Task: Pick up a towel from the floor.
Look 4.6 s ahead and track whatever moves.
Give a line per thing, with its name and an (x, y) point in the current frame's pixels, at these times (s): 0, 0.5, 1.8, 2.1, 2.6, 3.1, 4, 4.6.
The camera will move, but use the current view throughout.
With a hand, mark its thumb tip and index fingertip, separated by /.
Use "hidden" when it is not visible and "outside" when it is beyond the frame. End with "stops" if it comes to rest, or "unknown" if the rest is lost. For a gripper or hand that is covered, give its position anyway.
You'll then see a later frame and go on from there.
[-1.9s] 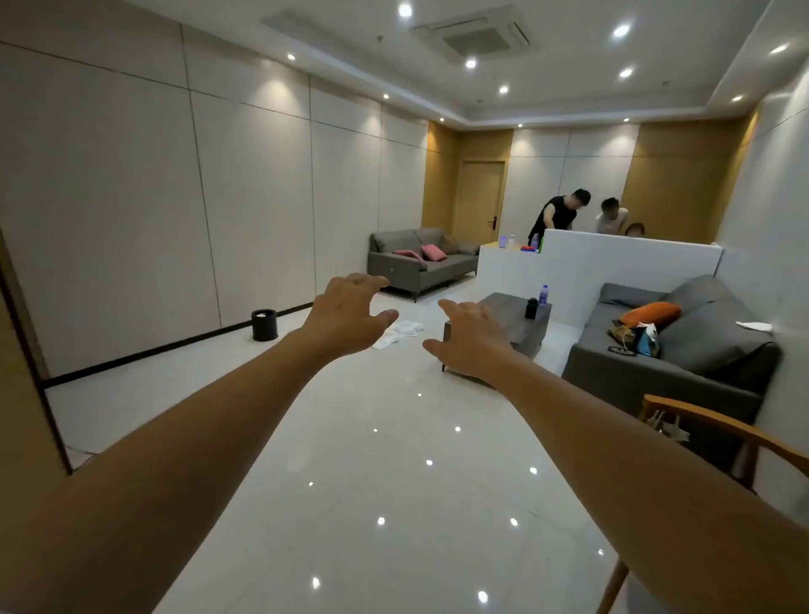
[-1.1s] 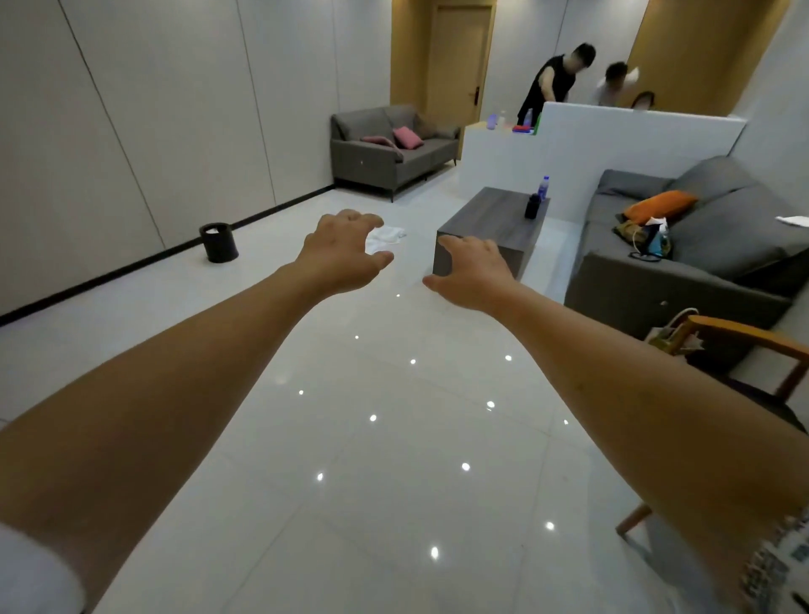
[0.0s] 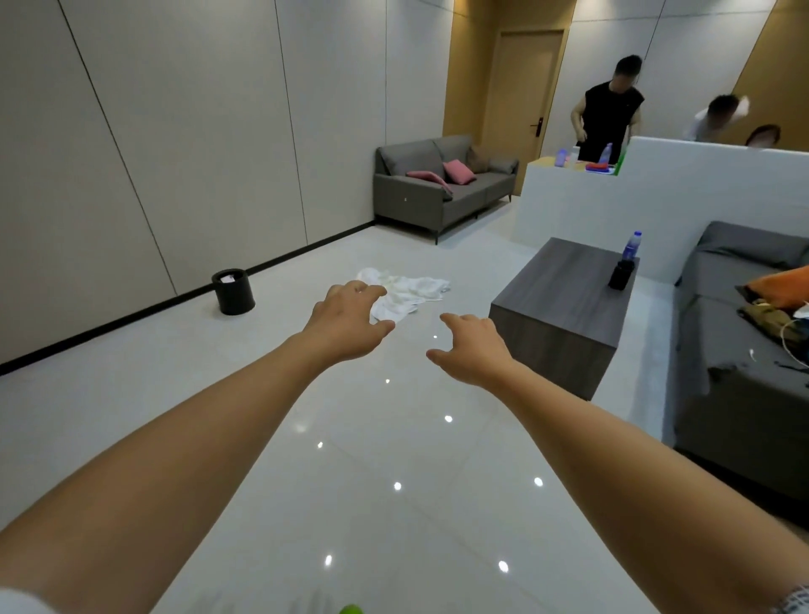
white towel: (396, 309) (396, 309) (396, 309) (396, 309) (396, 309) (396, 309) (392, 302) (413, 222)
left hand: (392, 318)/(381, 286) (360, 249)/(355, 234) (367, 218)/(364, 215) (367, 218)/(365, 218) (384, 228)/(381, 229) (389, 255)/(386, 257) (391, 294)/(390, 297) (410, 215)/(413, 214)
right hand: (429, 349)/(445, 315) (395, 265)/(407, 250) (386, 228)/(394, 228) (386, 227)/(393, 229) (399, 234)/(404, 238) (404, 262)/(408, 267) (404, 299)/(405, 299) (417, 216)/(416, 216)

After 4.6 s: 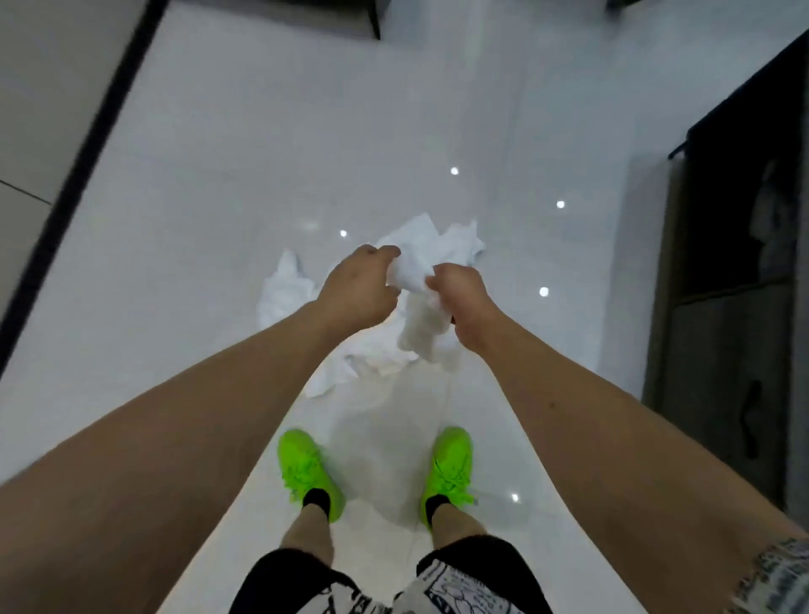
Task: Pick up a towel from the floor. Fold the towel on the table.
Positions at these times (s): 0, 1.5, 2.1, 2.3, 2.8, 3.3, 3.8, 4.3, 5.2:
white towel: (417, 297) hidden hidden hidden hidden hidden outside hidden outside

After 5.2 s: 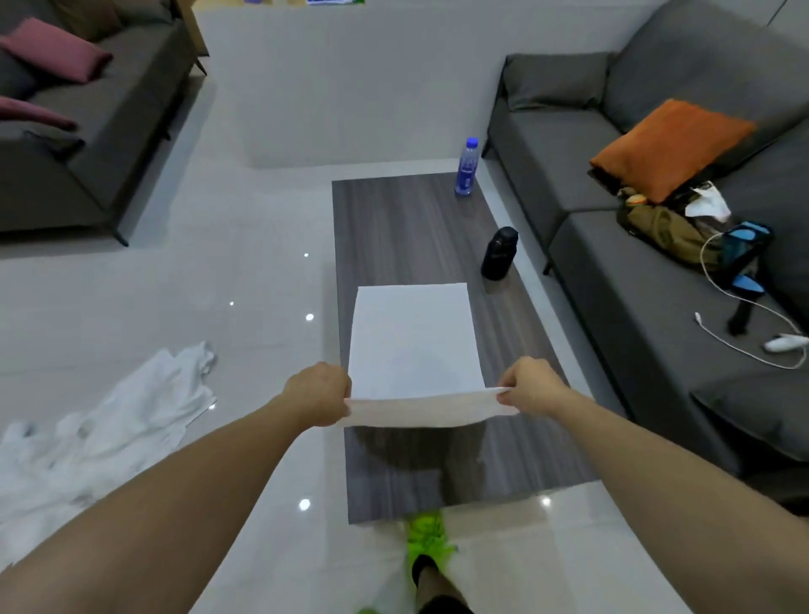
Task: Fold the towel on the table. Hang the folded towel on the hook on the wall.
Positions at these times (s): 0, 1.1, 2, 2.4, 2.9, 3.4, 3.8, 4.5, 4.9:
white towel: (417, 357) (422, 382) (416, 407) (409, 448) (312, 374) hidden hidden hidden hidden
left hand: (346, 404)/(344, 397) (369, 351)/(368, 347) (386, 530)/(392, 487) (357, 516)/(368, 507) (142, 294)/(158, 280) unknown
right hand: (505, 397)/(505, 403) (485, 353)/(481, 355) (437, 533)/(426, 489) (446, 515)/(440, 510) (269, 237)/(299, 255) unknown

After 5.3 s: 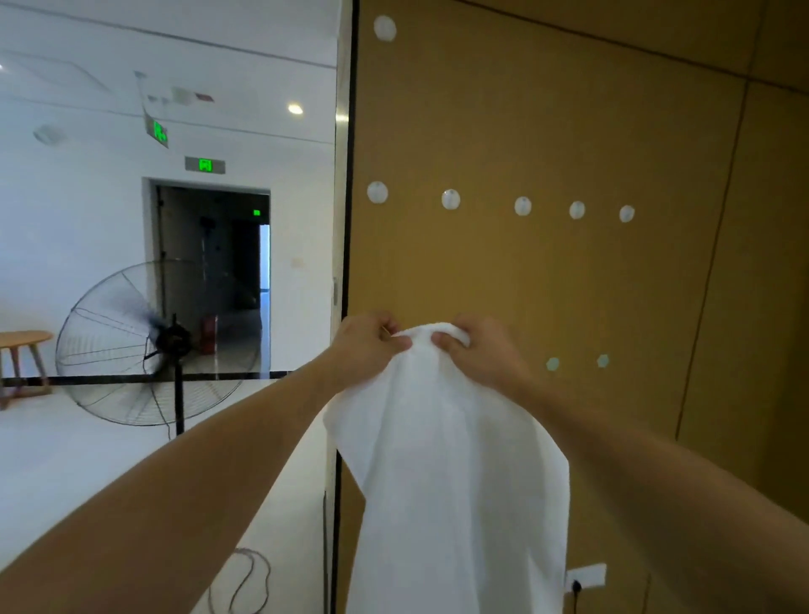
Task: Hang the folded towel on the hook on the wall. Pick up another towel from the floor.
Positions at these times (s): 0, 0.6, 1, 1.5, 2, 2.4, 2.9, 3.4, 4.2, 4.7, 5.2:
white towel: (449, 475) (373, 317) (387, 269) (379, 265) (377, 271) (379, 280) (374, 259) (373, 263) hidden hidden hidden
left hand: (408, 337)/(400, 338) (364, 226)/(360, 223) (360, 188)/(368, 182) (362, 199)/(367, 188) (368, 199)/(371, 199) (374, 233)/(372, 224) (371, 294)/(365, 268) (363, 344)/(367, 324) outside unknown
right hand: (435, 333)/(452, 349) (402, 234)/(414, 230) (392, 191)/(386, 187) (392, 186)/(385, 190) (385, 197)/(382, 199) (380, 218)/(387, 204) (371, 265)/(391, 251) (377, 340)/(388, 334) outside unknown

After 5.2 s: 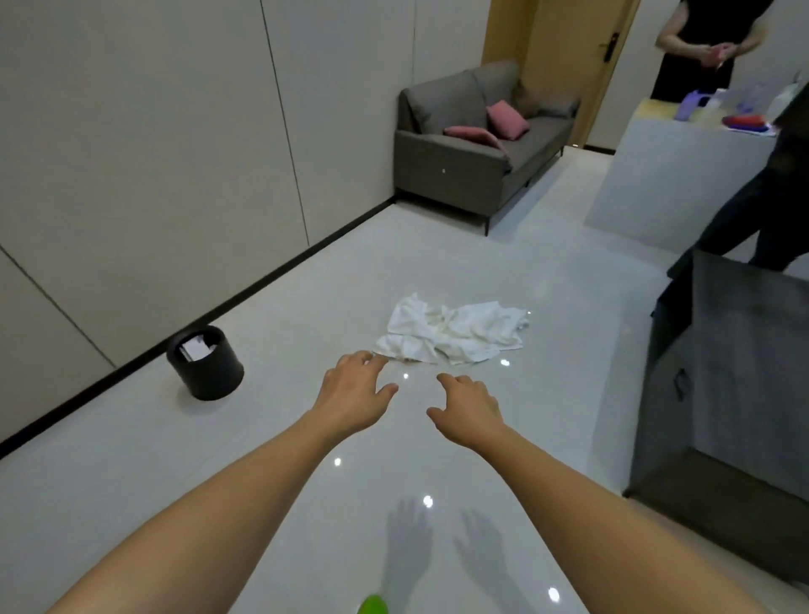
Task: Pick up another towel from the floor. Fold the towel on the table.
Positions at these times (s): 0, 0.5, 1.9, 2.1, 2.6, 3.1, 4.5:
white towel: (411, 319) (411, 319) (411, 319) (411, 319) (415, 296) (469, 236) (774, 191)
left hand: (395, 383)/(384, 356) (406, 311)/(399, 300) (399, 356)/(396, 357) (398, 353)/(395, 354) (409, 308)/(408, 309) (467, 204)/(477, 196) outside/(798, 98)
right hand: (429, 407)/(442, 378) (442, 327)/(453, 315) (411, 351)/(411, 356) (411, 349)/(411, 353) (421, 303)/(422, 310) (484, 200)/(482, 199) outside

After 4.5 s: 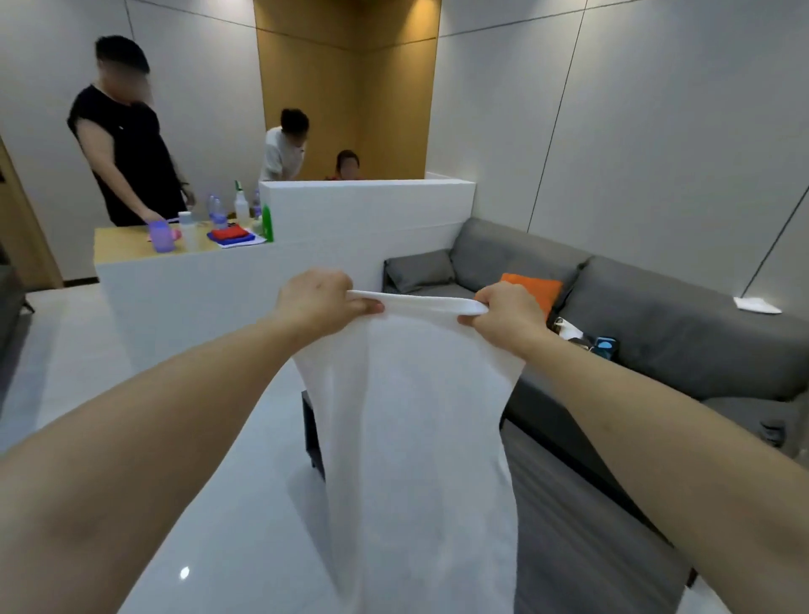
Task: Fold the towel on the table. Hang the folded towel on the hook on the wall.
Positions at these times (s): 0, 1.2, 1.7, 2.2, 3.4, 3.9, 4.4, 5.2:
white towel: (420, 449) (518, 385) (607, 529) (617, 552) (520, 539) (591, 579) outside hidden
left hand: (382, 299)/(339, 309) (518, 383)/(510, 386) outside (603, 575)/(599, 578) outside outside outside unknown
right hand: (461, 316)/(476, 323) (562, 362)/(562, 362) (687, 524)/(679, 527) (647, 497)/(644, 505) (618, 607)/(604, 591) (670, 609)/(654, 600) (699, 520)/(701, 522) unknown

